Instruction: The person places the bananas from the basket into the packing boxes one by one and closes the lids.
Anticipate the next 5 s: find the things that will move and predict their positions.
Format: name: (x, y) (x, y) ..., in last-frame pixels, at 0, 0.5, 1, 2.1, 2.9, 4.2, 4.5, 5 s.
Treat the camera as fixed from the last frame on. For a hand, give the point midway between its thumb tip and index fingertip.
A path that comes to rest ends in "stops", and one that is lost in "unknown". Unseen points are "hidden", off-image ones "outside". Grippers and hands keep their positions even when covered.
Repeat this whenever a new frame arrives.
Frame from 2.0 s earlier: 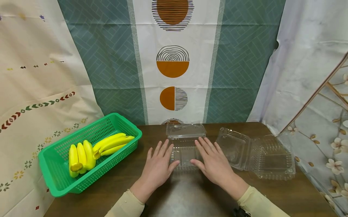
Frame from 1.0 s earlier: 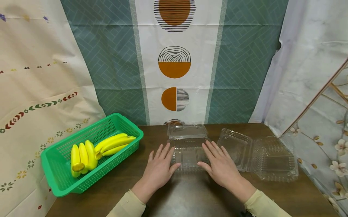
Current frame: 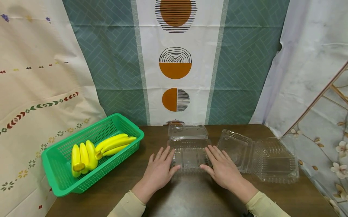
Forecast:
clear plastic clamshell box: (189, 149) (189, 149) (188, 149) (183, 149) (180, 149) (177, 149) stops
left hand: (176, 159) (175, 160) (174, 160) (168, 160) (165, 161) (161, 161) stops
right hand: (202, 158) (203, 158) (203, 157) (198, 158) (195, 158) (192, 157) unknown

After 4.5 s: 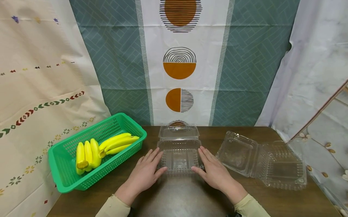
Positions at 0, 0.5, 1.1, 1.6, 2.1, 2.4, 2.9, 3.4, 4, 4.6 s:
left hand: (163, 161) (163, 161) (164, 159) (159, 155) (150, 151) (146, 149) (136, 146) (126, 144) (121, 143) (118, 140)

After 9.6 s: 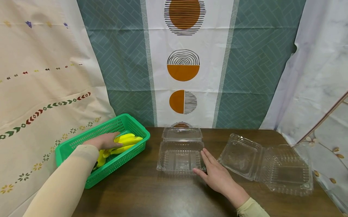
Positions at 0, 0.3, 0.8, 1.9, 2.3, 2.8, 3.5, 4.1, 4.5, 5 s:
bunch of yellow bananas: (123, 143) (123, 143) (123, 143) (123, 143) (123, 143) (121, 139) (119, 134) (119, 131) (122, 129) (128, 128)
left hand: (119, 139) (119, 140) (118, 142) (117, 142) (116, 141) (116, 137) (110, 131) (110, 129) (114, 127) (120, 125)

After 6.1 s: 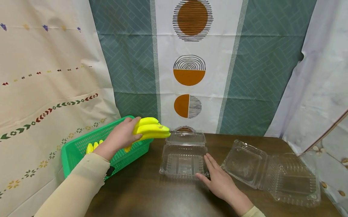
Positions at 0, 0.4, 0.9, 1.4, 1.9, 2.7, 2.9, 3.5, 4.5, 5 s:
bunch of yellow bananas: (146, 130) (151, 131) (157, 133) (162, 134) (167, 136) (175, 139) (177, 140) (182, 144) (184, 149) (184, 151)
left hand: (139, 127) (144, 128) (150, 129) (154, 132) (159, 133) (168, 136) (170, 136) (174, 140) (178, 145) (178, 147)

